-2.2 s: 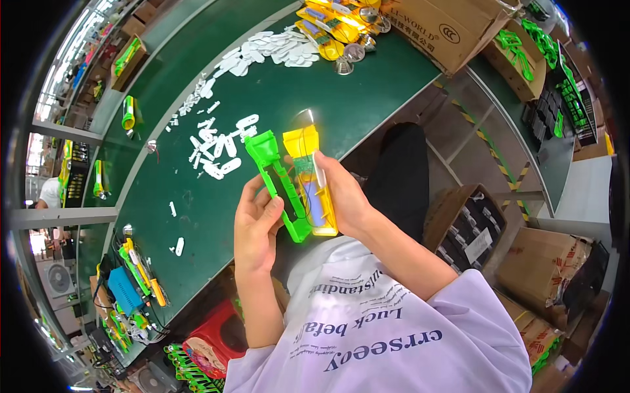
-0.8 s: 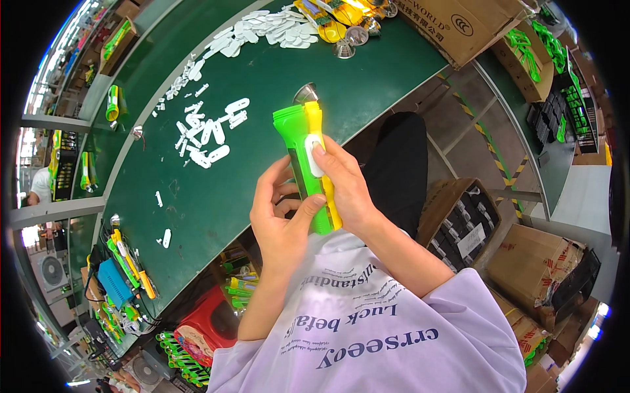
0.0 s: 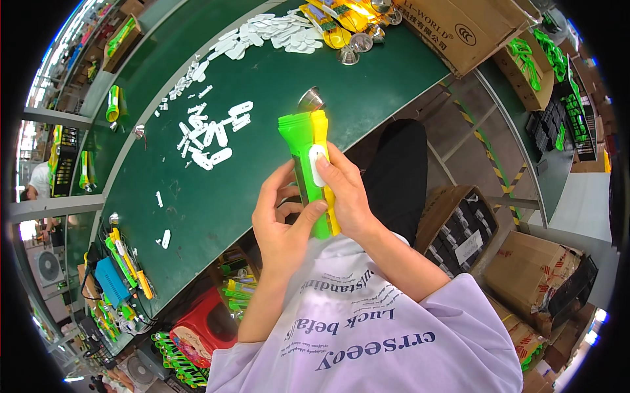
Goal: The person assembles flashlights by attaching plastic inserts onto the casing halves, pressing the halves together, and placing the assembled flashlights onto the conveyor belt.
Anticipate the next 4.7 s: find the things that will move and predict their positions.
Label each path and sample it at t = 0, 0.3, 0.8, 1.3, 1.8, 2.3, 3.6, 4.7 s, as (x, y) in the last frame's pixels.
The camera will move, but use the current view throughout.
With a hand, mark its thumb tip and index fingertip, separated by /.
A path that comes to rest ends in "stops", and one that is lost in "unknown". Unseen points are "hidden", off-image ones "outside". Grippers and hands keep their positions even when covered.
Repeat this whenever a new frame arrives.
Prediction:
green flashlight casing half: (306, 174) (311, 174) (318, 178) (347, 185) (396, 178) (411, 188) (393, 188) (388, 196)
yellow flashlight casing half with reflector: (325, 172) (330, 172) (335, 175) (330, 176) (385, 170) (402, 178) (382, 181) (373, 190)
white oval plastic insert: hidden hidden hidden hidden hidden hidden (243, 79) (306, 106)
left hand: (326, 203)/(291, 163) (327, 207)/(300, 162) (319, 206)/(308, 171) (318, 202)/(345, 177) (254, 73)/(257, 64) (230, 53)/(235, 47) (239, 89)/(236, 85) (301, 125)/(303, 102)
right hand: (318, 158)/(299, 144) (321, 161)/(308, 144) (328, 164)/(309, 162) (337, 214)/(335, 167) (373, 196)/(384, 166) (387, 203)/(401, 176) (372, 205)/(379, 173) (366, 221)/(371, 186)

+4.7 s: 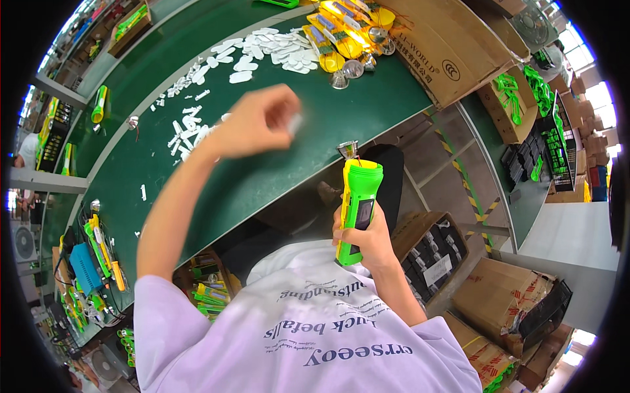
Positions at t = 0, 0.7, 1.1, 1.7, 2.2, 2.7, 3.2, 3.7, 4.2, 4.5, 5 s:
green flashlight casing half: (360, 212) (352, 209) (356, 209) (343, 202) (340, 213) (336, 217) (341, 214) (335, 217) (385, 202) stops
yellow flashlight casing half with reflector: (346, 206) (339, 199) (344, 200) (328, 192) (328, 193) (321, 201) (325, 221) (323, 237) (369, 211) stops
white oval plastic insert: (294, 123) (336, 194) (343, 198) (327, 206) (330, 212) (332, 218) (335, 224) (335, 232) (383, 208) stops
left hand: (287, 140)/(291, 118) (334, 211)/(331, 190) (336, 214)/(340, 192) (340, 211)/(332, 199) (345, 219)/(327, 204) (342, 219)/(319, 201) (319, 205)/(312, 192) (307, 186)/(331, 193) (191, 84)/(187, 88) (182, 76)/(181, 72) (206, 62)/(205, 62)
right hand: (337, 234)/(345, 202) (331, 229)/(337, 190) (333, 227)/(338, 192) (319, 227)/(331, 199) (318, 234)/(330, 208) (312, 239)/(327, 214) (314, 245)/(317, 217) (320, 265)/(310, 248) (369, 227)/(351, 211) (365, 231)/(353, 215) (363, 230)/(352, 211)

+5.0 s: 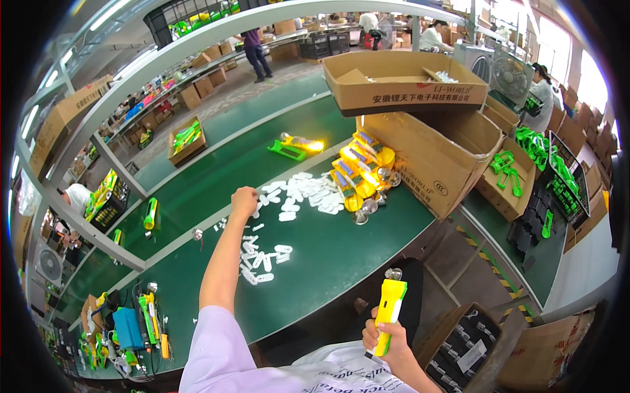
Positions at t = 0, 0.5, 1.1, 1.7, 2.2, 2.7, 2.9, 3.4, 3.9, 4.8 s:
green flashlight casing half: (400, 307) (395, 306) (372, 318) (370, 322) (362, 321) (356, 323) (358, 322) (357, 322) (357, 322) (334, 315)
yellow flashlight casing half with reflector: (388, 314) (383, 313) (361, 319) (359, 325) (348, 323) (344, 325) (345, 325) (345, 325) (346, 325) (334, 308)
white oval plastic insert: (397, 311) (392, 311) (371, 317) (368, 323) (357, 323) (352, 324) (353, 323) (353, 323) (353, 321) (317, 315)
small white switch button: hidden (269, 197) (357, 320) (353, 320) hidden hidden hidden hidden hidden hidden
left hand: (258, 196)/(257, 195) (270, 200)/(270, 194) (354, 323)/(352, 318) (351, 319)/(343, 307) (342, 312)/(353, 303) (336, 309)/(347, 308) (337, 307)/(349, 305) (336, 308)/(349, 305) (336, 310)/(349, 305) (306, 332)/(304, 314)
right hand: (382, 327)/(374, 315) (376, 326)/(371, 316) (360, 340)/(347, 328) (351, 347)/(346, 333) (337, 340)/(338, 332) (336, 338)/(335, 334) (339, 339)/(336, 334) (338, 338)/(335, 331) (338, 337)/(334, 330) (368, 278)/(359, 298)

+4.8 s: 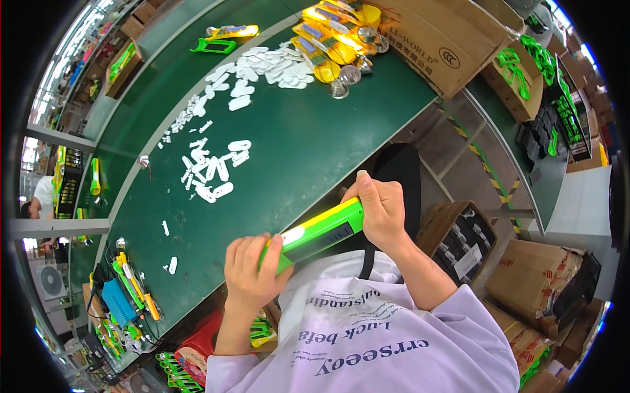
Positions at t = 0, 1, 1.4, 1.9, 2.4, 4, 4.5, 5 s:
green flashlight casing half: (317, 237) (124, 101) (121, 122) stops
yellow flashlight casing half with reflector: (315, 222) (125, 106) (125, 125) stops
green flashlight casing half: (214, 46) (214, 46) (214, 46) (195, 38) (194, 32) (268, 198) (278, 195) (284, 185)
yellow flashlight casing half with reflector: (234, 31) (234, 31) (234, 31) (229, 34) (212, 34) (294, 184) (301, 183) (300, 182)
left hand: (285, 258)/(275, 239) (134, 109)/(129, 123) (186, 56)/(168, 71) (237, 35)/(200, 37) (220, 35)/(192, 40) (264, 188)/(271, 173) (283, 191)/(274, 169) (298, 186)/(273, 165)
right hand: (359, 175)/(348, 204) (361, 134)/(363, 144) (358, 136)/(363, 145) (355, 138)/(361, 147) (355, 139)/(360, 146) (303, 177)/(286, 175) (313, 170)/(291, 175) (307, 171)/(284, 173)

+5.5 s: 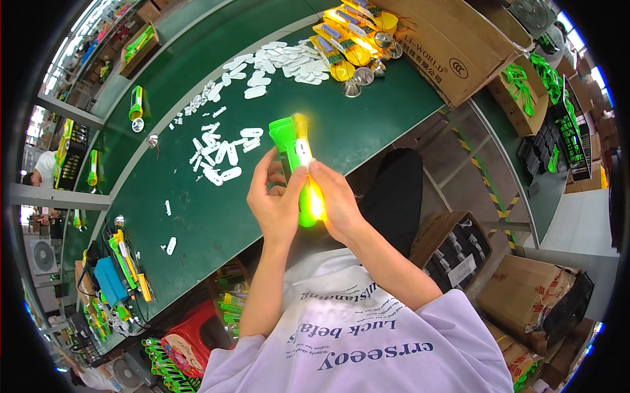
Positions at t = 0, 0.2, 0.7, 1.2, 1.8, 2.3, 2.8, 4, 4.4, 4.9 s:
green flashlight casing half: (293, 169) (290, 165) (296, 168) (307, 182) (359, 186) (380, 196) (372, 205) (366, 206) (363, 207) (363, 199)
yellow flashlight casing half with reflector: (309, 167) (307, 168) (311, 169) (321, 182) (347, 181) (367, 190) (357, 200) (351, 203) (348, 202) (347, 191)
white oval plastic insert: (255, 92) (255, 92) (255, 92) (255, 92) (255, 92) (258, 93) (297, 149) (353, 192) (347, 197) (345, 207)
left hand: (301, 169)/(279, 150) (298, 166)/(277, 148) (294, 166)/(282, 151) (302, 179)/(285, 156) (308, 141)/(303, 141) (249, 99)/(251, 95) (289, 156)/(295, 141) (350, 206)/(348, 192) (358, 204)/(349, 191) (363, 207)/(352, 194)
right hand: (315, 162)/(293, 164) (315, 164)/(293, 165) (316, 164)/(293, 164) (321, 180)/(305, 165) (341, 201)/(351, 178) (359, 211)/(370, 188) (357, 229)/(349, 193) (348, 228)/(348, 194) (345, 230)/(345, 197) (339, 227)/(351, 206)

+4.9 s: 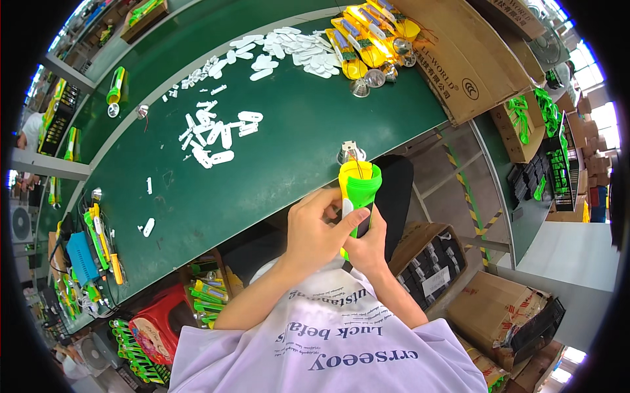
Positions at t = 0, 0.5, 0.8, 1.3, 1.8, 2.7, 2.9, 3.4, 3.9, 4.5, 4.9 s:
green flashlight casing half: (361, 201) (354, 208) (354, 208) (385, 175) hidden hidden (365, 167) (370, 215) (355, 220) (352, 226) (354, 227)
yellow flashlight casing half with reflector: (345, 192) (343, 188) (339, 205) (371, 224) (382, 222) (357, 216) (354, 220) (350, 226) (338, 228) (335, 231) (337, 233)
white oval plastic insert: (348, 208) (346, 213) (346, 215) hidden hidden (377, 212) (378, 215) (370, 227) (355, 228) stops
small white switch button: hidden hidden hidden hidden (208, 74) (305, 187) (340, 211) (342, 218) hidden hidden hidden
left hand: (362, 210)/(352, 195) (362, 210)/(347, 192) (349, 196)/(339, 172) (288, 104)/(290, 100) (212, 77)/(206, 76) (319, 198)/(301, 185) (340, 216)/(331, 209) (340, 215)/(328, 213) (334, 206)/(344, 200) (333, 212)/(343, 199) (332, 212)/(343, 200)
right hand: (332, 226)/(346, 206) (328, 233)/(343, 213) (329, 237)/(334, 203) (385, 245)/(355, 240) (392, 242)/(367, 231) (368, 236)/(340, 226) (363, 241)/(336, 232) (346, 253)/(330, 240) (319, 247)/(321, 239) stops

